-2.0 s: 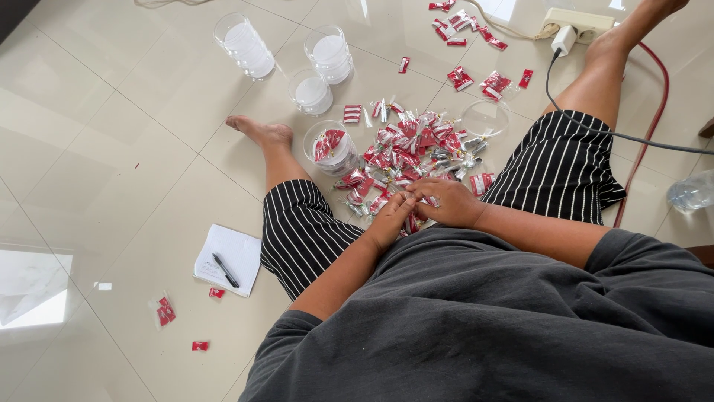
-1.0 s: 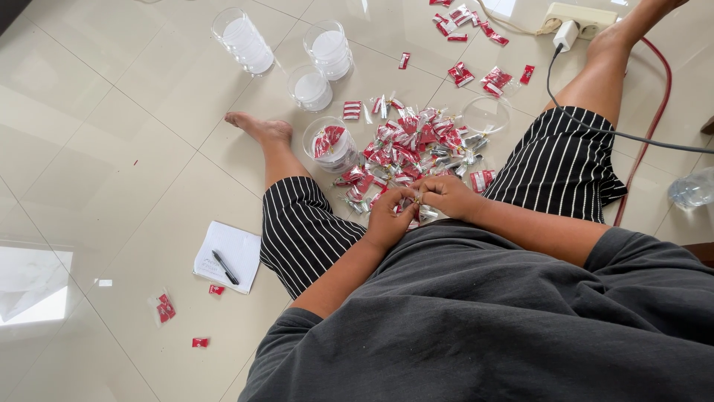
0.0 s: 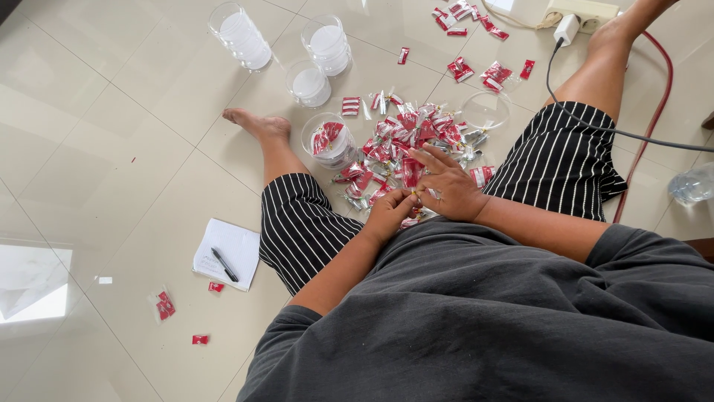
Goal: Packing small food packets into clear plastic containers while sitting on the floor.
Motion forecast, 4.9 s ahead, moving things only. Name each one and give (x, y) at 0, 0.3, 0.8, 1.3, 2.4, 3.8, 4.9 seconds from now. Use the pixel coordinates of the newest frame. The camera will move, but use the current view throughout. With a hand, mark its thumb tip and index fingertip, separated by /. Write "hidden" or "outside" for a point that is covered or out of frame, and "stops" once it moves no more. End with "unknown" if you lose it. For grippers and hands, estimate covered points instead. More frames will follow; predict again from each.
red and white packet with gold tie: (412, 176) (412, 177) (419, 176) (429, 182) (406, 181) (404, 179) (413, 180)

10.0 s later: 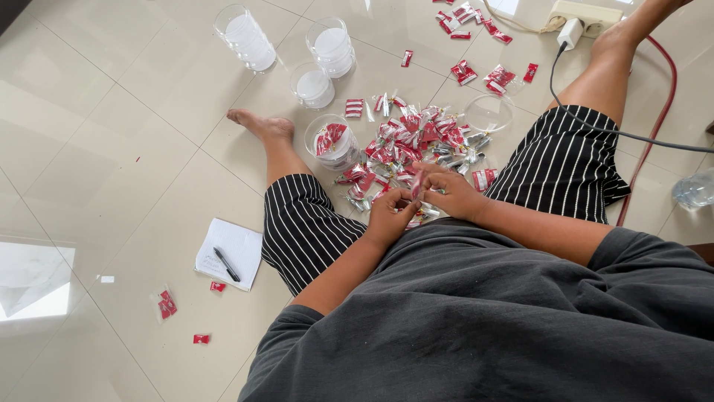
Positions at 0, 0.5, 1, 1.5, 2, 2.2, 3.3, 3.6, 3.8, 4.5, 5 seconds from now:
red and white packet with gold tie: (417, 186) (432, 198) (408, 178) (406, 179) (413, 183) (415, 181) (418, 184) (416, 185) (413, 185) (413, 184) (381, 178)
left hand: (419, 205)/(414, 200) (418, 205)/(422, 199) (409, 197)/(409, 197) (411, 199)/(409, 199) (415, 203)/(416, 202) (418, 205)/(418, 201) (420, 206)/(420, 206) (416, 203)/(415, 205) (409, 198)/(410, 202) (410, 198)/(411, 203) (387, 194)/(387, 197)
right hand: (419, 196)/(425, 195) (423, 193)/(416, 193) (421, 195)/(416, 192) (422, 200)/(416, 197) (420, 201)/(424, 198) (421, 198)/(426, 194) (431, 200)/(424, 195) (422, 202)/(421, 197) (424, 204)/(420, 200) (446, 215)/(443, 207) (444, 215)/(442, 208)

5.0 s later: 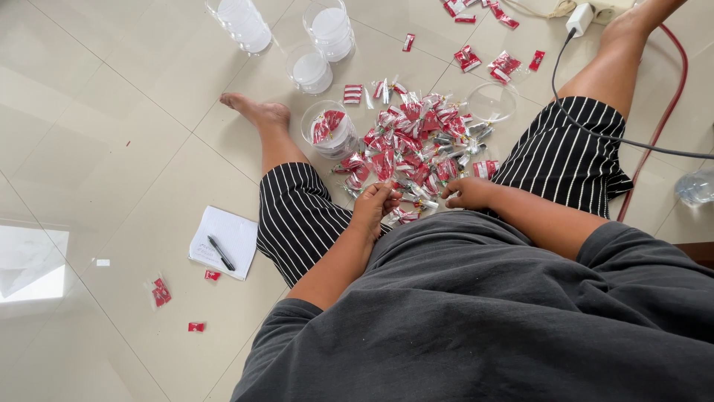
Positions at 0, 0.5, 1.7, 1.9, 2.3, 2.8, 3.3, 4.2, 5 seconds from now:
red and white packet with gold tie: (384, 168) (372, 178) hidden hidden hidden (320, 131) stops
red and white packet with green tie: hidden hidden hidden hidden hidden (358, 158) (368, 165) (372, 160) (417, 199)
left hand: (390, 185)/(389, 188) (383, 191)/(381, 195) (338, 132)/(316, 111) (344, 136)/(325, 116) (356, 140)/(344, 118) (364, 183)/(360, 168) (364, 180)/(365, 170) (374, 163)/(376, 155) (424, 187)/(426, 189)
right hand: (447, 206)/(445, 199) (448, 213)/(445, 207) (445, 212)/(438, 207) (445, 212)/(439, 206) (447, 209)/(440, 204) (446, 209)/(439, 205) (446, 210)/(440, 205) (449, 211)/(441, 205) (425, 208)/(422, 203)

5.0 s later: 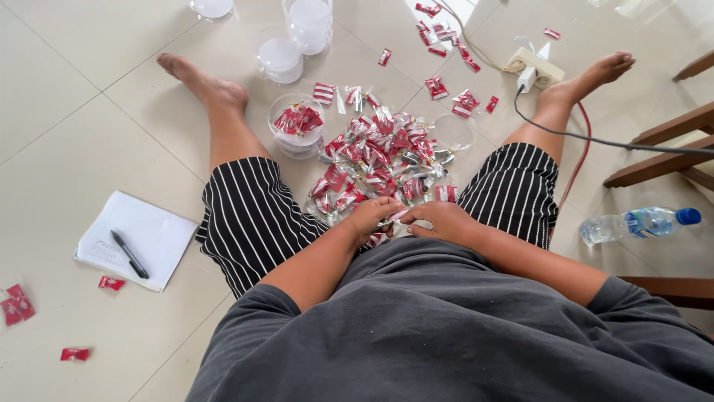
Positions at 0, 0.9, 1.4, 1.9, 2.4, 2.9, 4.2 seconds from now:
right hand: (411, 228)/(406, 222) (403, 206)/(400, 198) (405, 198)/(399, 197) (400, 208)/(391, 198) (398, 207)/(399, 204) (400, 205)/(401, 203) (407, 211)/(405, 206)

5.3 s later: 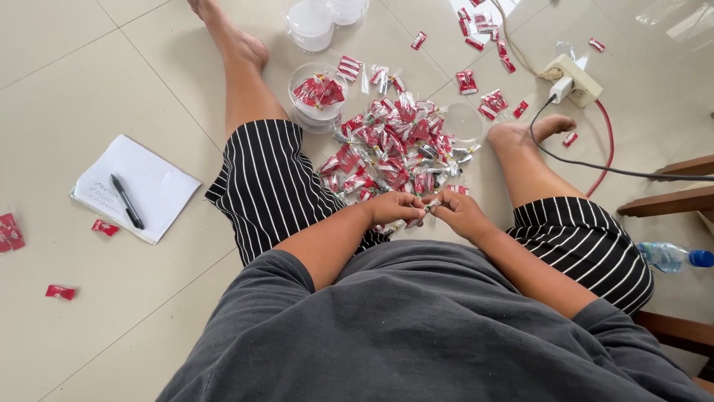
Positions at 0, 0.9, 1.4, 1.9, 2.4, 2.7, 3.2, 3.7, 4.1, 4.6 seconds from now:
red and white packet with green tie: (426, 208) (422, 211) (424, 209) (424, 209) (419, 203) (425, 192) (425, 198) (426, 201) (422, 208) (421, 215)
left hand: (421, 215)/(424, 209) (419, 220)/(419, 213) (419, 220)/(420, 210) (419, 214)/(421, 210) (419, 205)/(420, 198) (420, 201)/(419, 190) (419, 210)/(416, 195) (419, 214)/(416, 200) (416, 211)/(418, 204) (412, 219)/(414, 211)
right hand: (434, 211)/(434, 208) (429, 213)/(429, 211) (427, 214)/(428, 208) (429, 212)/(430, 207) (432, 202)/(434, 199) (436, 187)/(433, 190) (432, 197)/(425, 191) (431, 203)/(425, 196) (426, 210)/(424, 203) (423, 219)/(424, 216)

